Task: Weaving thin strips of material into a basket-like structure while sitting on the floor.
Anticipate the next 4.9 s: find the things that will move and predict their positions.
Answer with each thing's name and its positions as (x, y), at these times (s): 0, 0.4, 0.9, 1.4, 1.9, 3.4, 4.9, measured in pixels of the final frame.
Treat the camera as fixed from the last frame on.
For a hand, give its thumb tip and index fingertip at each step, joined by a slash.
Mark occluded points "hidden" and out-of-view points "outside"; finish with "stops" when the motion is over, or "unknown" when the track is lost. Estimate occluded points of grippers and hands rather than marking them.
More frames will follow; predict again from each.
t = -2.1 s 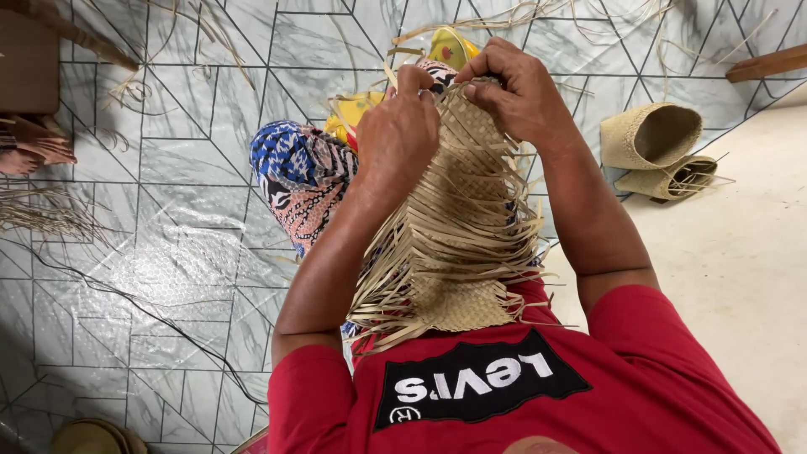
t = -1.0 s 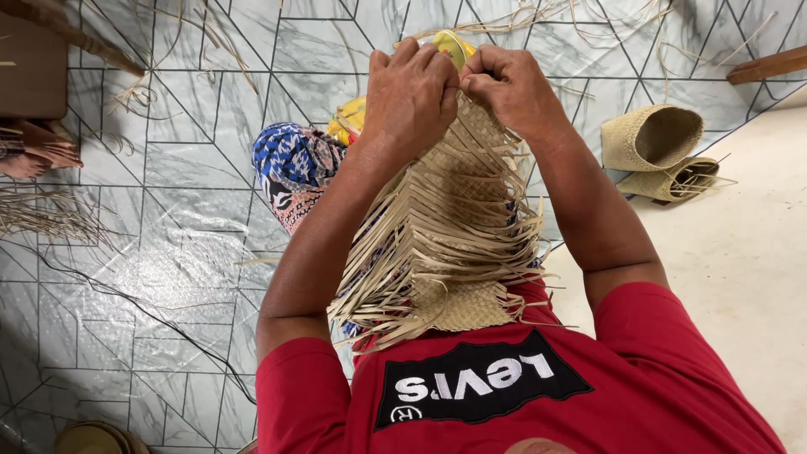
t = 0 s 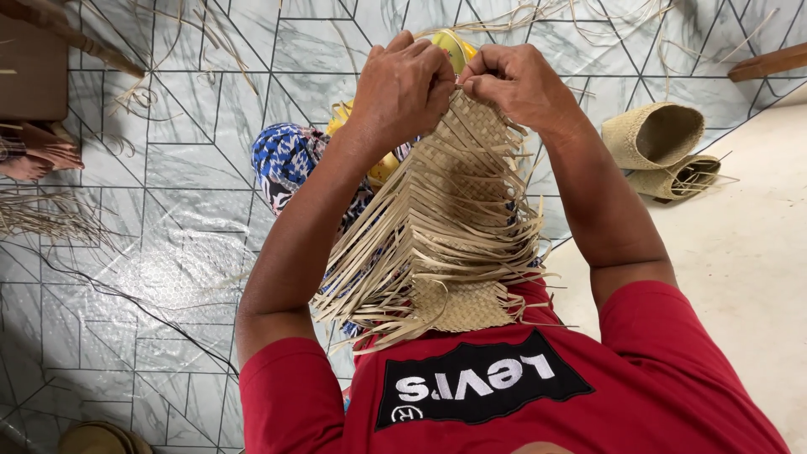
partly woven straw basket: (454, 212) (455, 212) (461, 223) (465, 210) (476, 215) (467, 217) (465, 219)
left hand: (439, 75)/(437, 83) (453, 69)/(446, 78) (485, 166)/(497, 147) (577, 333)/(620, 315) (468, 124)/(465, 120) (461, 72)/(458, 83) (458, 97)/(444, 105)
right hand: (468, 90)/(466, 89) (471, 86)/(472, 89) (469, 85)/(469, 88) (474, 85)/(479, 89) (491, 62)/(472, 81) (467, 82)/(471, 88) (471, 75)/(475, 91)

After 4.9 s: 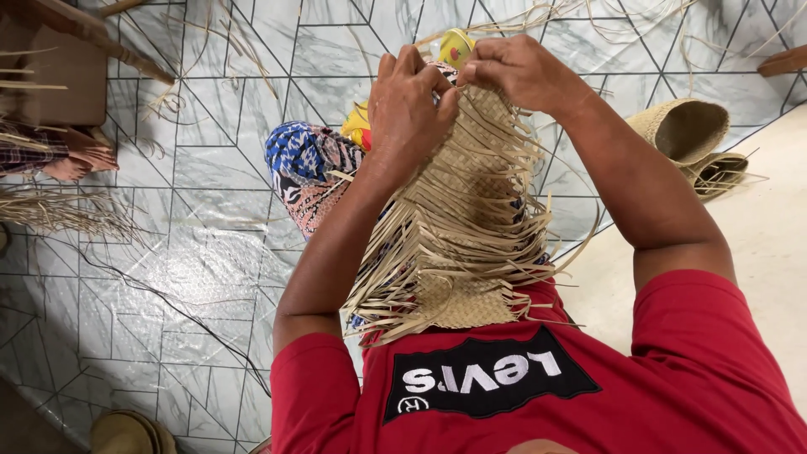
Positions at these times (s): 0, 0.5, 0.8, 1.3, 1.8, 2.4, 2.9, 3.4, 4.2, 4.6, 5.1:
left hand: (454, 92)/(441, 101) (450, 88)/(451, 91) (453, 89)/(445, 83) (451, 95)/(446, 98) (458, 87)/(450, 87) (461, 93)/(456, 95) (457, 88)/(451, 96) (464, 94)/(449, 106) (454, 87)/(445, 101) (468, 90)/(469, 86) (454, 94)/(450, 95)
right hand: (466, 69)/(471, 85) (473, 77)/(472, 59) (469, 82)/(473, 81) (468, 79)/(476, 79) (468, 79)/(474, 82) (484, 118)/(494, 113) (471, 74)/(473, 89) (440, 49)/(453, 52) (497, 73)/(479, 41) (493, 71)/(470, 66) (486, 82)/(471, 79)

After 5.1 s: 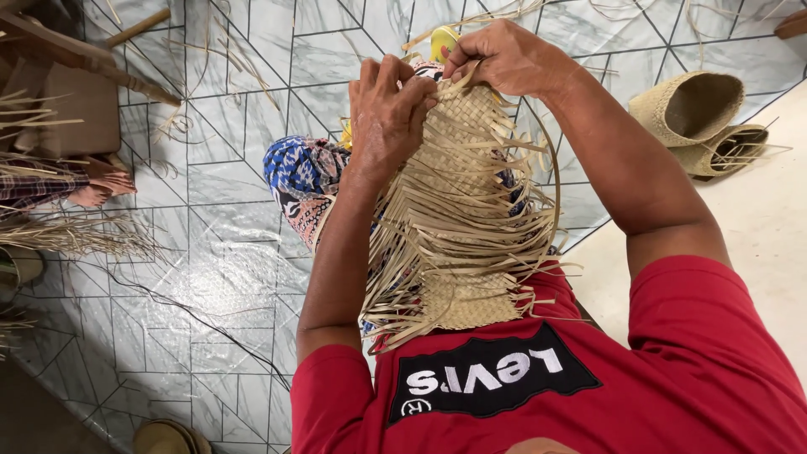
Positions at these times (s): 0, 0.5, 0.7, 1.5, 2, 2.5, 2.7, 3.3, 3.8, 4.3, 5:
partly woven straw basket: (464, 208) (465, 206) (465, 205) (463, 202) (455, 206) (455, 210) (454, 209) (449, 205) (448, 198) (451, 196) (455, 203)
left hand: (433, 95)/(430, 96) (436, 94)/(434, 95) (437, 93)/(436, 95) (434, 92)/(431, 94) (402, 72)/(392, 65) (407, 168)/(391, 164) (402, 159)/(398, 162) (388, 166)/(389, 143) (381, 160)/(384, 162) (392, 156)/(390, 163) (393, 162)/(391, 171)
right hand: (467, 78)/(452, 77) (448, 69)/(445, 69) (442, 62)/(441, 71) (458, 52)/(460, 71) (481, 54)/(467, 45) (466, 83)/(461, 74) (464, 75)/(463, 70) (471, 72)/(464, 62) (475, 62)/(471, 46) (477, 50)/(469, 42) (463, 84)/(457, 65)

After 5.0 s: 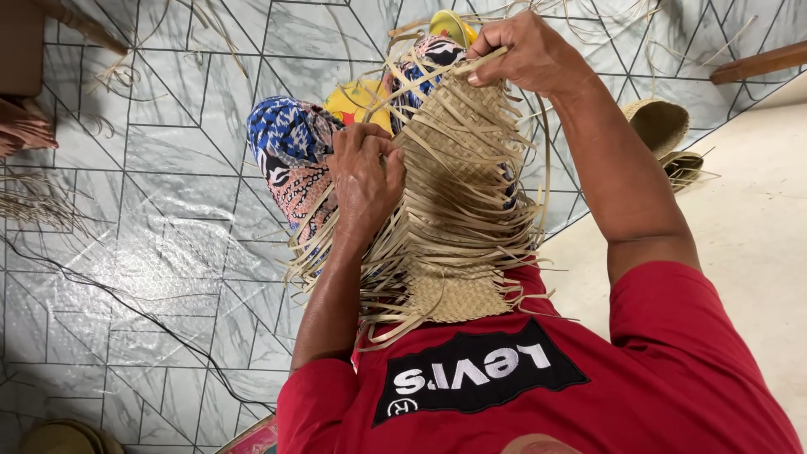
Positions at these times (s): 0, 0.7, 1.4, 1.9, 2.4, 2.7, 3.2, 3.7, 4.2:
left hand: (398, 150)/(393, 159) (398, 156)/(396, 163) (397, 158)/(388, 159) (371, 157)/(362, 161) (416, 104)/(417, 92) (473, 55)/(468, 51) (478, 67)/(473, 62) (476, 59)/(477, 69) (481, 72)/(469, 79)
right hand: (474, 82)/(469, 62) (472, 84)/(474, 70) (506, 76)/(489, 45) (533, 66)/(528, 39) (534, 78)/(528, 55) (537, 109)/(534, 83) (538, 62)/(534, 52) (497, 98)/(496, 89) (511, 58)/(508, 69)

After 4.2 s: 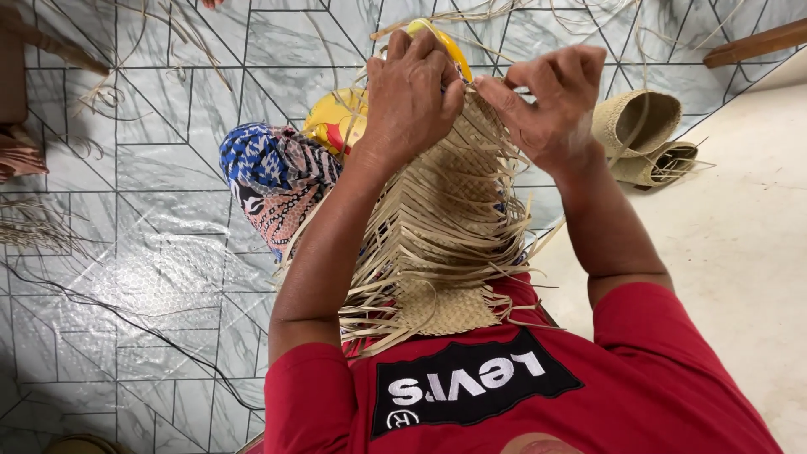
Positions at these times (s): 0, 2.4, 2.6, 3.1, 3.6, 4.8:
left hand: (454, 83)/(443, 89) (429, 80)/(407, 47) (371, 121)/(368, 129) (390, 144)/(387, 157) (392, 133)/(387, 145) (402, 119)/(403, 123)
right hand: (482, 72)/(479, 83) (499, 17)/(496, 20) (462, 72)/(467, 74) (455, 71)/(458, 71) (456, 78)/(450, 80) (467, 319)/(451, 307)

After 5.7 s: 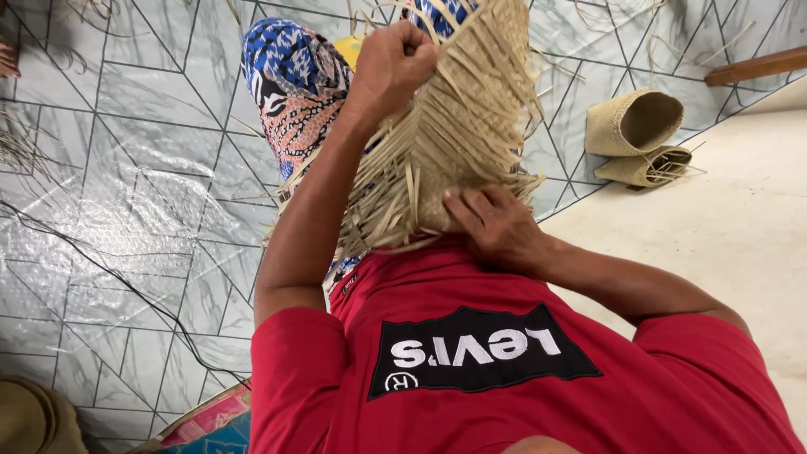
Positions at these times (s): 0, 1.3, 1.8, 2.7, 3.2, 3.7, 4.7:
partly woven straw basket: (448, 145) (445, 182) (444, 181) (441, 178) (446, 175) (439, 176) (440, 179)
left hand: (432, 58)/(430, 62) (430, 114)/(426, 116) (429, 113)/(432, 120) (428, 102)/(427, 111) (429, 107)/(427, 101) (428, 94)/(429, 101) (434, 98)/(433, 103)
right hand: (463, 216)/(449, 191) (438, 87)/(437, 83) (449, 113)/(461, 118) (455, 106)/(442, 90) (416, 84)/(428, 80) (447, 126)/(447, 126) (439, 115)/(444, 116)

